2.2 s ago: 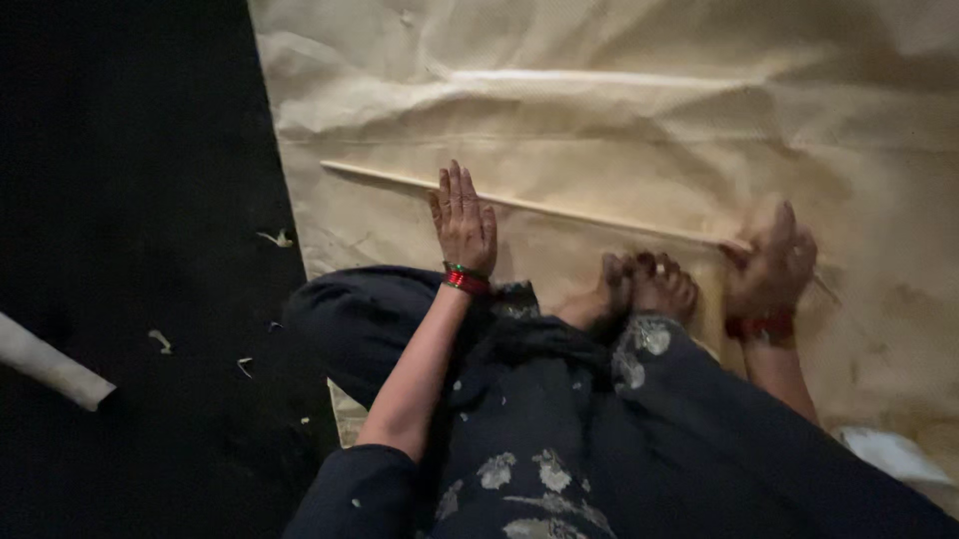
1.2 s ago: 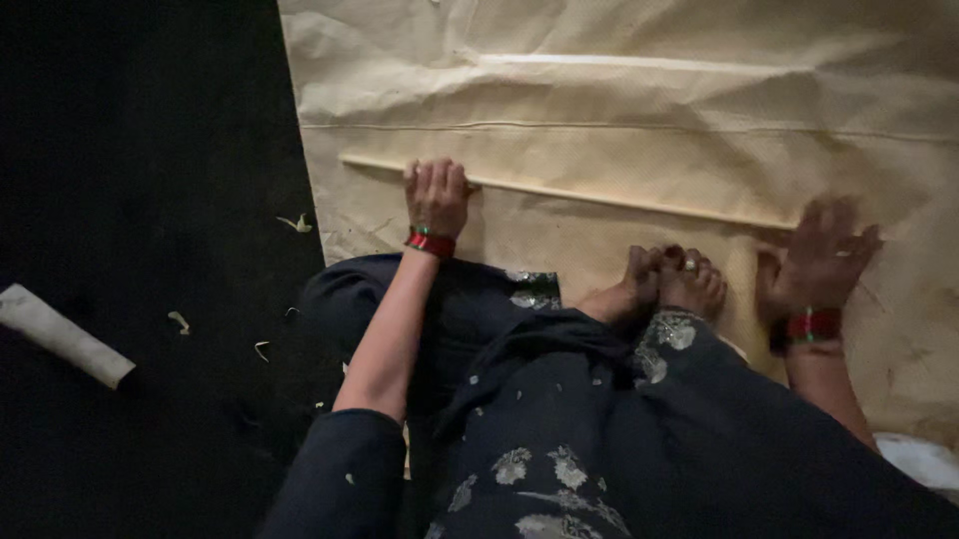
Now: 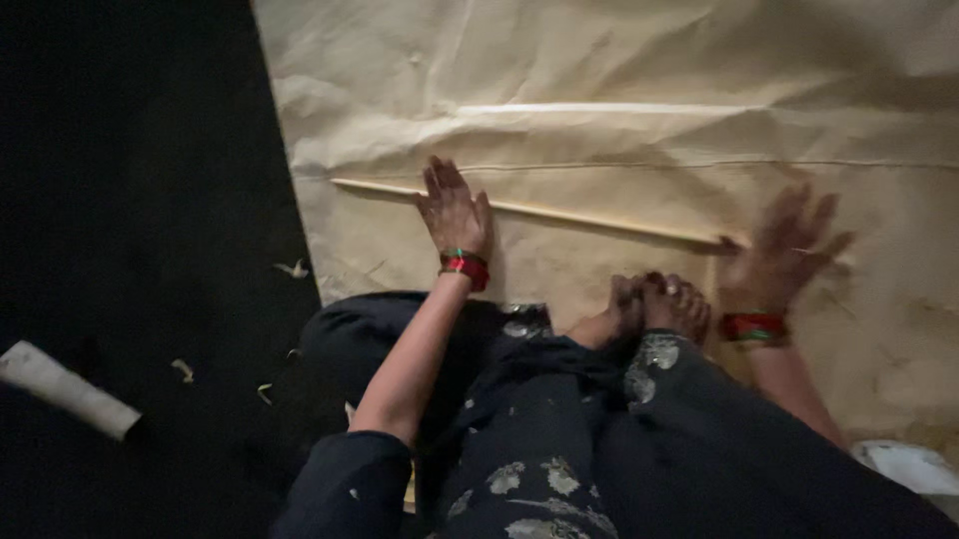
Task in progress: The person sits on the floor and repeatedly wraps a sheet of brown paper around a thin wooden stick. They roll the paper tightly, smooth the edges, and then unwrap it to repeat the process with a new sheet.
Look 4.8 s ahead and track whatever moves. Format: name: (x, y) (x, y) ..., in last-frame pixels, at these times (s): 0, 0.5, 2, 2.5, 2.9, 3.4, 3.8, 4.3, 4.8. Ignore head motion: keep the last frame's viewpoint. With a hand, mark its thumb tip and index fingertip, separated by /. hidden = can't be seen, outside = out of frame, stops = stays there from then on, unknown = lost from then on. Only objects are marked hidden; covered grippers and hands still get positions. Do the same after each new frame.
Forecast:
rolled brown paper tube: (584, 223) (597, 149) (574, 217) (877, 153) (694, 133) (693, 274) outside outside (208, 276)
left hand: (480, 191)/(441, 158) (468, 43)/outside (578, 228)/(561, 200) (735, 186)/(701, 175) (639, 119)/(639, 120) (651, 156)/(651, 159) (421, 161)/(326, 157) outside (350, 148)/(354, 137)
right hand: (722, 242)/(790, 199) (740, 94)/(816, 42) (750, 215)/(820, 204) unknown

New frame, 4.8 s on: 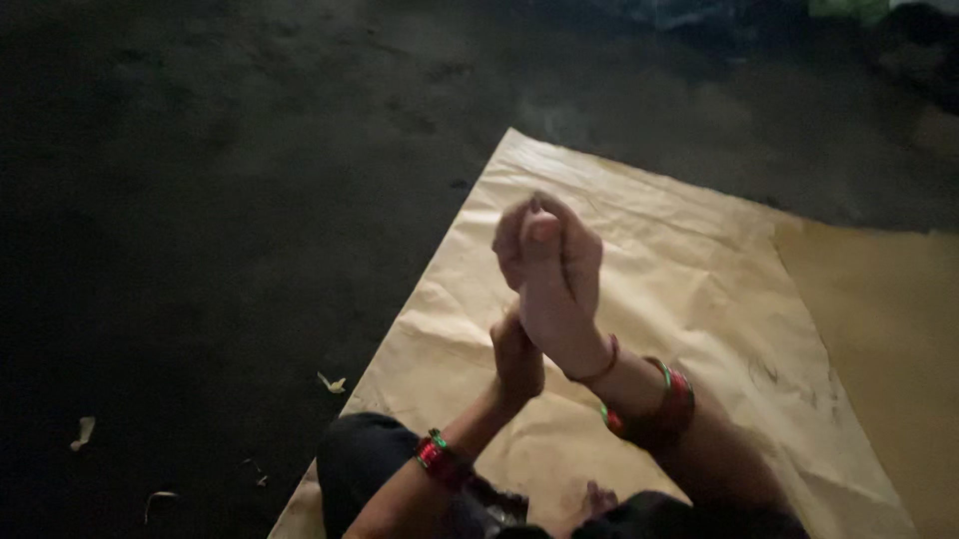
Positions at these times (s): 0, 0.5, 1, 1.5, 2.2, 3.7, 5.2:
rolled brown paper tube: (527, 307) (581, 279) (625, 359) (249, 382) hidden hidden hidden
thin metal rod: hidden hidden hidden (860, 376) (697, 375) (697, 375) hidden
brown paper sheet: (884, 352) (884, 352) (884, 352) (884, 352) (884, 352) (884, 352) (758, 345)
long dark brown bar: outside outside outside outside outside outside (929, 530)
left hand: (541, 317)/(544, 315) (564, 308)/(560, 319) (561, 400)/(548, 397) (259, 391)/(248, 386) (642, 472)/(674, 455) (790, 479)/(781, 477) (523, 430)/(551, 393)
right hand: (548, 238)/(516, 258) (684, 176)/(617, 169) outside/(935, 242) outside outside outside outside

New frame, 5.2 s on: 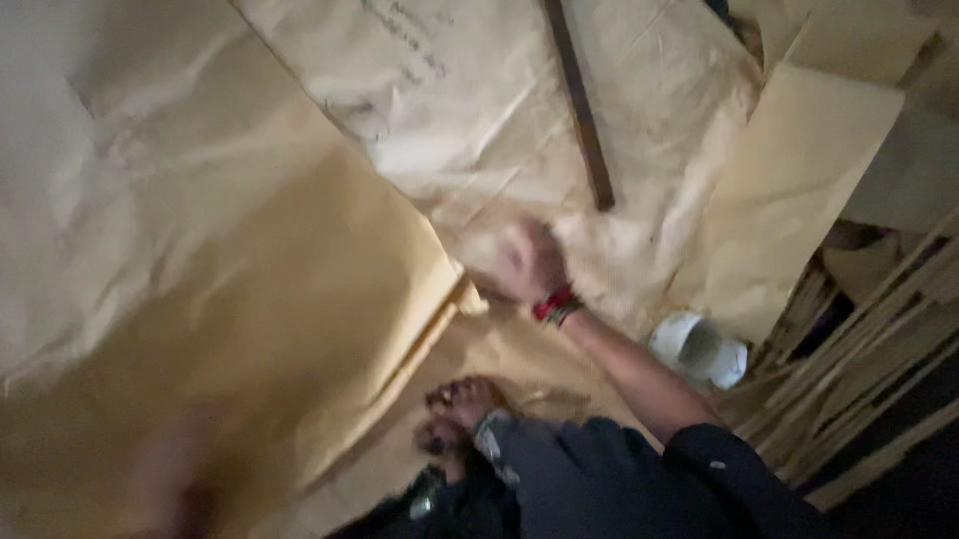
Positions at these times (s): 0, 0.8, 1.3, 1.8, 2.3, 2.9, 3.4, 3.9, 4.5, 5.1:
thin metal rod: hidden (433, 111) (143, 413) (261, 430) (291, 396) (272, 419) (296, 411) (285, 363) (263, 331) (295, 359)
brown paper sheet: (195, 269) (207, 278) (282, 410) (326, 400) (257, 248) (268, 265) (258, 231) (221, 191) (223, 188) outside
left hand: (314, 456)/(278, 397) outside outside outside outside (235, 440)/(213, 422) (273, 407)/(226, 395) (208, 345)/(169, 335) (230, 335)/(220, 329) outside
right hand: (505, 251)/(517, 211) (562, 162)/(561, 175) (344, 215)/(336, 214) (437, 264)/(410, 247) (481, 342)/(465, 318) (444, 363)/(415, 332) (426, 351)/(406, 305) (358, 277)/(334, 229) (377, 321)/(369, 274) outside

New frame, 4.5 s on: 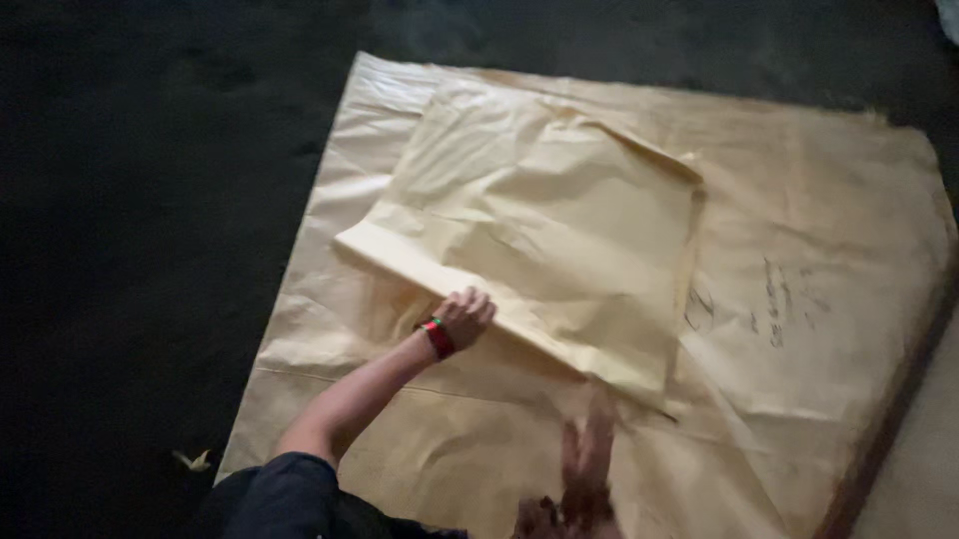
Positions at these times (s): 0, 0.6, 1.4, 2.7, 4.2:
thin metal rod: (517, 338) (515, 372) (512, 417) (511, 426) (491, 436)
brown paper sheet: (539, 247) (695, 99) (547, 303) (554, 300) (524, 338)
left hand: (483, 315)/(483, 308) (489, 256)/(486, 223) (513, 411)/(521, 420) (480, 427)/(490, 401) (381, 396)/(375, 388)
right hand: (563, 412)/(589, 383) (696, 165)/(756, 129) (563, 466)/(574, 425) (574, 477)/(599, 443) (630, 464)/(640, 462)

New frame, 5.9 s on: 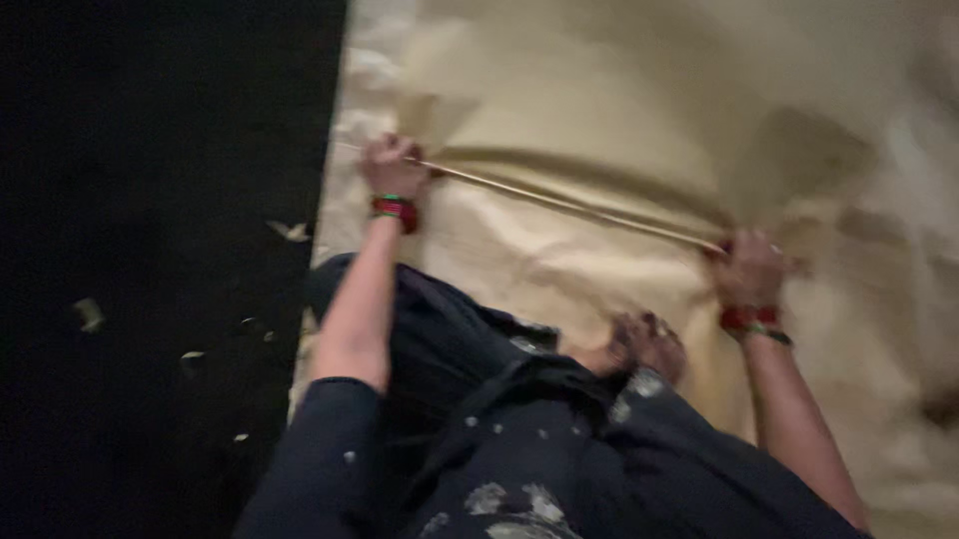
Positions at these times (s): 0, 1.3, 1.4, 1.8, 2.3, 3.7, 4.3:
brown paper sheet: (614, 105) (602, 132) (606, 134) (622, 124) (611, 136) (623, 134) (613, 147)
left hand: (444, 160)/(423, 148) (491, 192)/(477, 181) (494, 190)/(480, 182) (483, 180)/(469, 168) (430, 173)/(416, 160) (495, 193)/(486, 176) (443, 183)/(431, 171)
right hand: (710, 245)/(727, 234) (700, 250)/(723, 246) (703, 249)/(723, 247) (719, 250)/(724, 254) (737, 261)/(763, 263) (645, 234)/(654, 229) (702, 263)/(724, 255)

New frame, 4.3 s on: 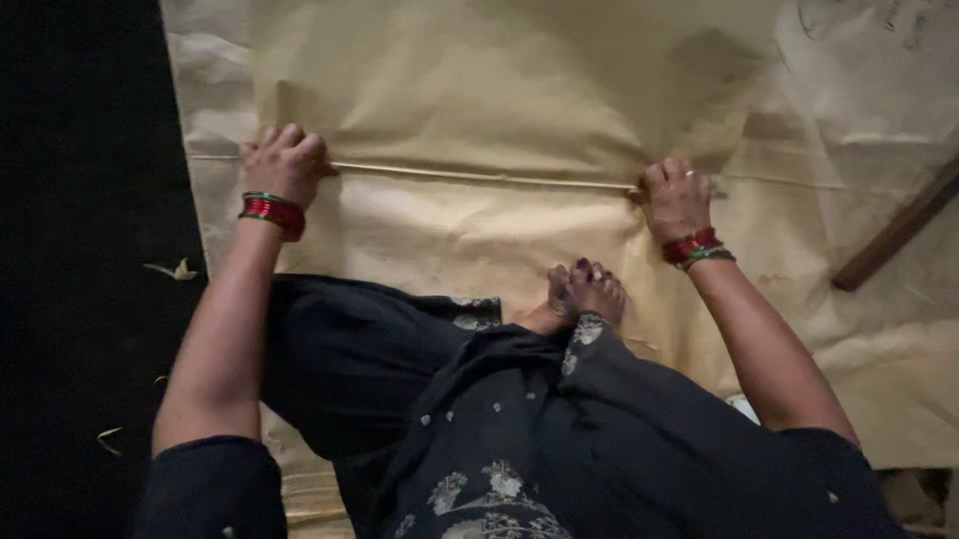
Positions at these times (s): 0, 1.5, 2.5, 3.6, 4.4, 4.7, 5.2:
thin metal rod: (487, 177) (502, 140) (474, 223) (503, 190) (493, 204) (495, 165) (503, 202)
brown paper sheet: (509, 87) (523, 49) (477, 109) (507, 90) (513, 88) (515, 57) (511, 116)
left hand: (338, 165)/(320, 155) (443, 121)/(436, 115) (484, 226)/(481, 212) (503, 189)/(497, 176) (506, 205)/(504, 188) (508, 166)/(508, 151) (507, 203)/(508, 193)
right hand: (623, 189)/(641, 177) (601, 116)/(671, 91) (497, 203)/(531, 152) (538, 117)/(585, 77) (537, 149)/(583, 111) (527, 98)/(580, 46) (533, 133)/(575, 88)

